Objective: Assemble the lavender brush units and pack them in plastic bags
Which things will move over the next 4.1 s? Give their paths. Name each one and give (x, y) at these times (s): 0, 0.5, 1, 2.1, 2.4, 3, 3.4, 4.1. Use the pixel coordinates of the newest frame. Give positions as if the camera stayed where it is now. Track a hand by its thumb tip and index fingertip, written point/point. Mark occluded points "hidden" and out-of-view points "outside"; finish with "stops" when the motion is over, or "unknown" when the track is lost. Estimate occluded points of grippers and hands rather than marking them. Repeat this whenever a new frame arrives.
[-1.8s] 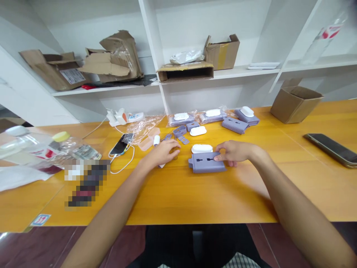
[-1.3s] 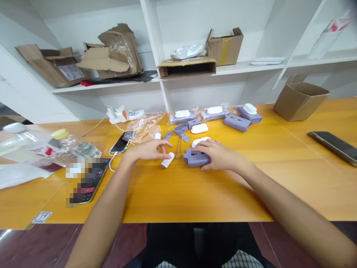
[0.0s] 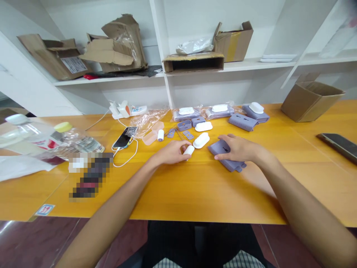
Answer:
lavender brush body: (226, 156) (213, 156) (211, 149) stops
small white roller: (189, 151) (192, 153) (195, 151) (195, 150) stops
left hand: (190, 157)/(192, 148) (191, 166)/(198, 147) (196, 165)/(196, 144) (198, 164)/(194, 144) (198, 164)/(194, 144) (199, 162)/(194, 143) (200, 162)/(199, 150) (201, 158)/(200, 149)
right hand: (216, 157)/(217, 141) (217, 166)/(202, 147) (209, 161)/(203, 141) (210, 162)/(203, 141) (211, 162)/(202, 141) (209, 163)/(202, 141) (209, 163)/(202, 144) (210, 161)/(203, 144)

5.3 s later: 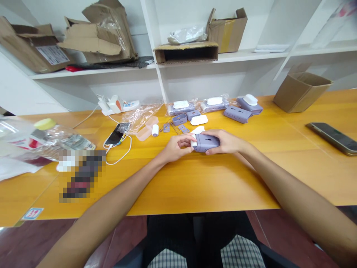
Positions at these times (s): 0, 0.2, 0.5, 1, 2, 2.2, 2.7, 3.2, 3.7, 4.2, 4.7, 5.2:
lavender brush body: (208, 142) (208, 142) (208, 143) (207, 145) (205, 148) stops
small white roller: (194, 143) (194, 143) (194, 144) (193, 145) (190, 148) stops
left hand: (195, 151)/(196, 144) (195, 150)/(196, 143) (195, 151)/(195, 144) (197, 151)/(194, 145) (187, 154)/(196, 137) (190, 149)/(196, 140) (185, 155)/(197, 135) (191, 155)/(196, 142) (183, 139)/(184, 142) (186, 147)/(189, 137) (186, 146)/(188, 135) (185, 146)/(188, 139)
right hand: (206, 154)/(198, 138) (206, 154)/(199, 138) (206, 154)/(199, 138) (206, 157)/(197, 138) (204, 160)/(194, 138) (203, 161)/(192, 139) (204, 160)/(193, 139) (205, 160)/(193, 140) (218, 123)/(212, 124) (216, 138)/(213, 129) (215, 135)/(213, 127) (213, 134)/(211, 125)

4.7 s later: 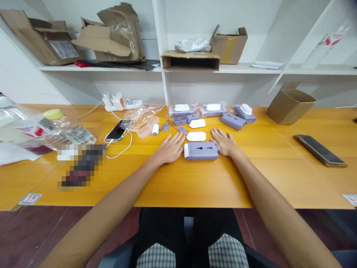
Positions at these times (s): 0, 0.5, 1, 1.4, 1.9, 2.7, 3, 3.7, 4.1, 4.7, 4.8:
lavender brush body: (202, 151) (202, 151) (202, 151) (202, 151) (202, 151) (201, 150) (201, 150) (204, 142) (203, 142) (199, 145) (199, 146)
small white roller: (186, 150) (186, 150) (186, 150) (186, 150) (186, 150) (186, 150) (186, 150) (190, 140) (187, 139) (183, 145) (183, 146)
small white roller: (155, 130) (155, 130) (155, 130) (157, 129) (168, 132) stops
translucent pink cap: (144, 132) (144, 132) hidden hidden hidden (173, 138) (162, 126) (183, 149) stops
translucent pink cap: (153, 122) (153, 122) (153, 122) (154, 120) (167, 121) (164, 123) stops
left hand: (183, 146)/(186, 136) (183, 146)/(185, 140) (151, 137)/(147, 125) (162, 133)/(159, 127) (170, 138)/(169, 133) (179, 143)/(180, 133) (168, 128)/(167, 122) (185, 155)/(182, 143) (185, 143)/(183, 136) (186, 146)/(183, 140) (186, 147)/(184, 141)
right hand: (211, 138)/(210, 130) (209, 137)/(208, 129) (209, 137)/(208, 130) (210, 137)/(208, 130) (209, 137)/(208, 129) (198, 149)/(196, 141) (200, 158)/(195, 141) (204, 152)/(202, 134) (202, 152)/(200, 134) (198, 157)/(195, 138) (198, 158)/(194, 139)

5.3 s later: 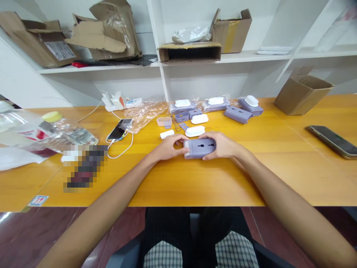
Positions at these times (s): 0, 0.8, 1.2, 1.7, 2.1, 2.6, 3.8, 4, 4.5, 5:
translucent pink cap: (187, 148) (185, 156) (185, 156) (185, 156) (185, 156) (185, 156) (182, 148) stops
white oval brush attachment: (195, 131) (195, 131) (195, 131) (195, 131) (195, 131) (195, 131) (202, 131) (203, 131) (206, 131) (209, 128)
left hand: (190, 151)/(189, 142) (184, 141)/(186, 136) (184, 145)/(185, 135) (184, 146)/(185, 135) (185, 146)/(185, 135) (183, 137)/(189, 136) (192, 162)/(195, 143) (192, 158)/(189, 142) (193, 160)/(193, 143) (193, 159)/(192, 142)
right hand: (203, 158)/(198, 140) (211, 129)/(206, 129) (209, 139)/(208, 129) (209, 139)/(207, 129) (208, 139)/(207, 129) (209, 139)/(204, 126) (204, 141)/(203, 135) (209, 137)/(207, 133) (204, 139)/(204, 139) (207, 135)/(211, 128)

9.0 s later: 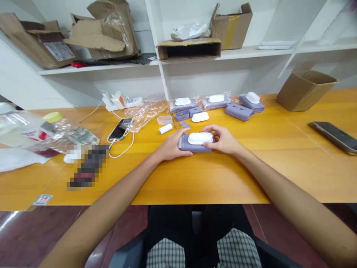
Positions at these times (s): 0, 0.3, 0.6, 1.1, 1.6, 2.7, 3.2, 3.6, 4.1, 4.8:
lavender brush body: (196, 146) (196, 146) (195, 145) (195, 144) (196, 143) (197, 143) (197, 144) (195, 144) (195, 145) (199, 153)
translucent pink cap: (181, 143) (180, 143) (180, 142) (180, 142) (182, 141) (184, 139) (183, 140) (181, 141) (180, 141) (181, 152)
white oval brush attachment: (200, 138) (200, 137) (199, 136) (198, 137) (198, 135) (200, 136) (198, 137) (196, 137) (196, 139) (200, 146)
left hand: (192, 155)/(191, 129) (192, 155)/(191, 129) (192, 154)/(190, 129) (192, 153)/(190, 130) (191, 152)/(189, 129) (190, 152)/(189, 130) (190, 153)/(189, 135) (190, 153)/(189, 135) (191, 154)/(189, 133) (179, 136)/(184, 133)
right hand: (203, 144)/(202, 133) (204, 144)/(202, 133) (202, 142)/(202, 132) (202, 142)/(201, 132) (201, 142)/(202, 131) (208, 142)/(203, 130) (205, 144)/(203, 133) (203, 142)/(203, 135) (207, 144)/(203, 131) (210, 134)/(207, 127)

